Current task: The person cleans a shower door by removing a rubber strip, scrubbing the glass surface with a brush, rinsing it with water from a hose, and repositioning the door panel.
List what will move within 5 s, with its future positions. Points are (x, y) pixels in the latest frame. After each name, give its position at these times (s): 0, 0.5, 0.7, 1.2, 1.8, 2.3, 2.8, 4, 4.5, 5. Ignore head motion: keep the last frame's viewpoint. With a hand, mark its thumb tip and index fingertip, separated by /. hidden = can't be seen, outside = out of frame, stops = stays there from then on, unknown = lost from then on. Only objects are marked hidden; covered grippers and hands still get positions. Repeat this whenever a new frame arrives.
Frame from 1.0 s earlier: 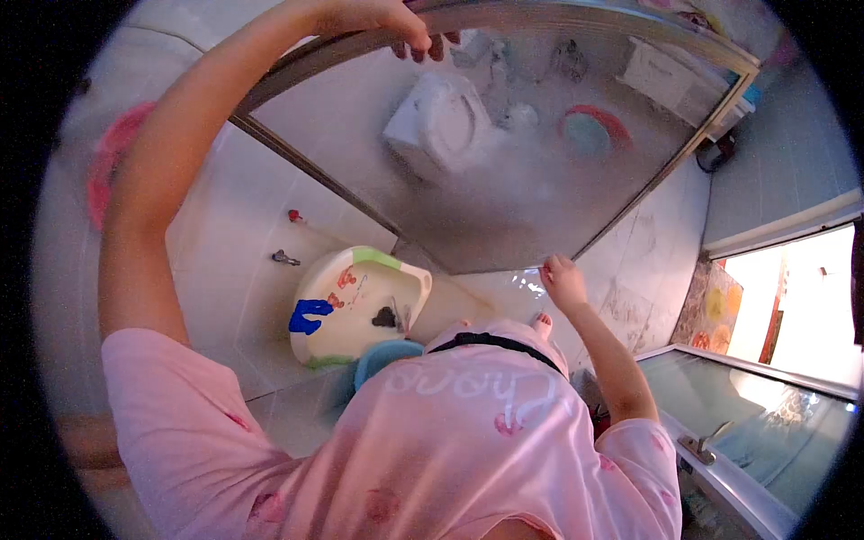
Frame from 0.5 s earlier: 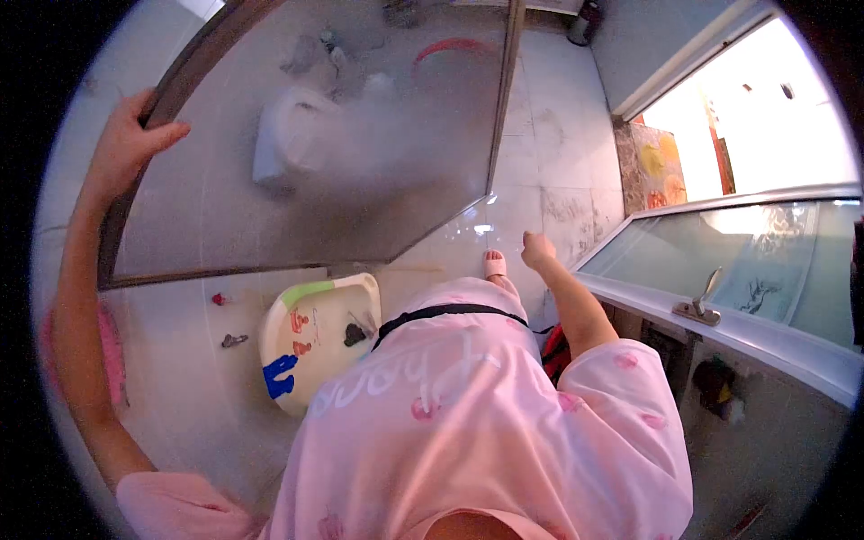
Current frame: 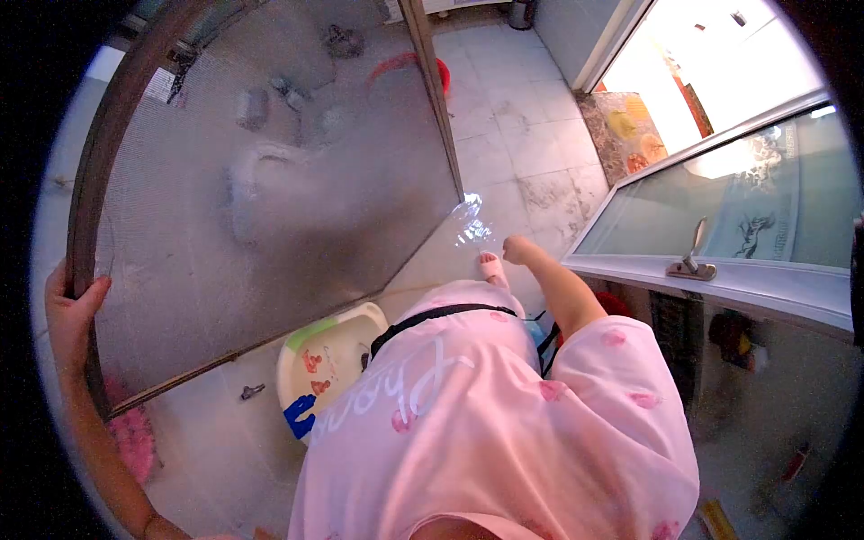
brown-framed mesh screen panel: (277, 182) (289, 175) (293, 173) (312, 166) (289, 176) (246, 222) (241, 239) (253, 246) stops
left hand: (99, 277)/(92, 269) (99, 267)/(90, 251) (99, 265)/(89, 246) (108, 247)/(100, 236) (78, 329)/(63, 314) (108, 445)/(93, 439) (149, 453)/(135, 452) (165, 433)/(157, 431) (167, 431)/(152, 424) (171, 433)/(160, 430)
right hand: (504, 257)/(507, 254) (504, 252)/(509, 245) (504, 245)/(502, 231) (515, 241)/(515, 229) (472, 100)/(500, 75) (374, 65)/(384, 72) (345, 80)/(361, 78) (359, 107)/(387, 104) (366, 110)/(394, 109) (365, 113)/(389, 108)

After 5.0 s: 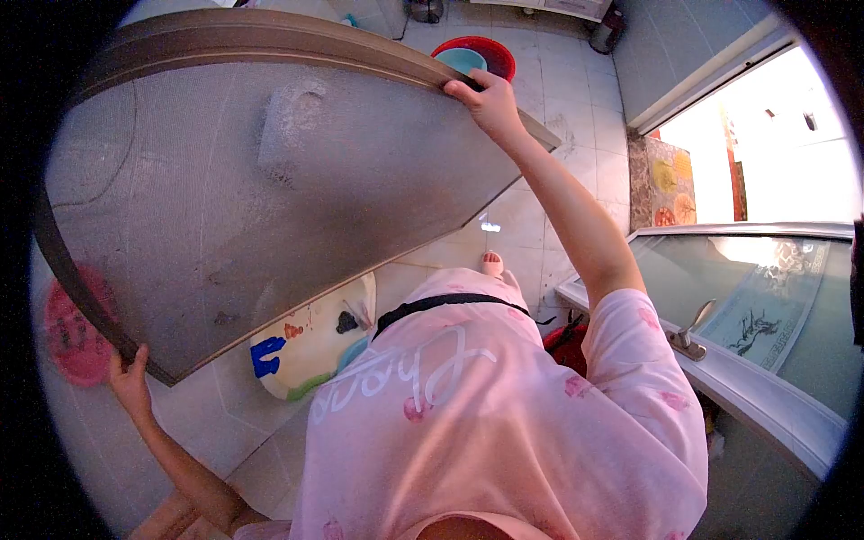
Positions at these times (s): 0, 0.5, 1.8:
brown-framed mesh screen panel: (283, 185) (286, 183) (541, 11)
left hand: (139, 347)/(128, 341) (135, 348)/(125, 340) (169, 49)/(162, 38)
right hand: (440, 86)/(462, 89) (445, 82)/(463, 85) (673, 50)/(671, 70)

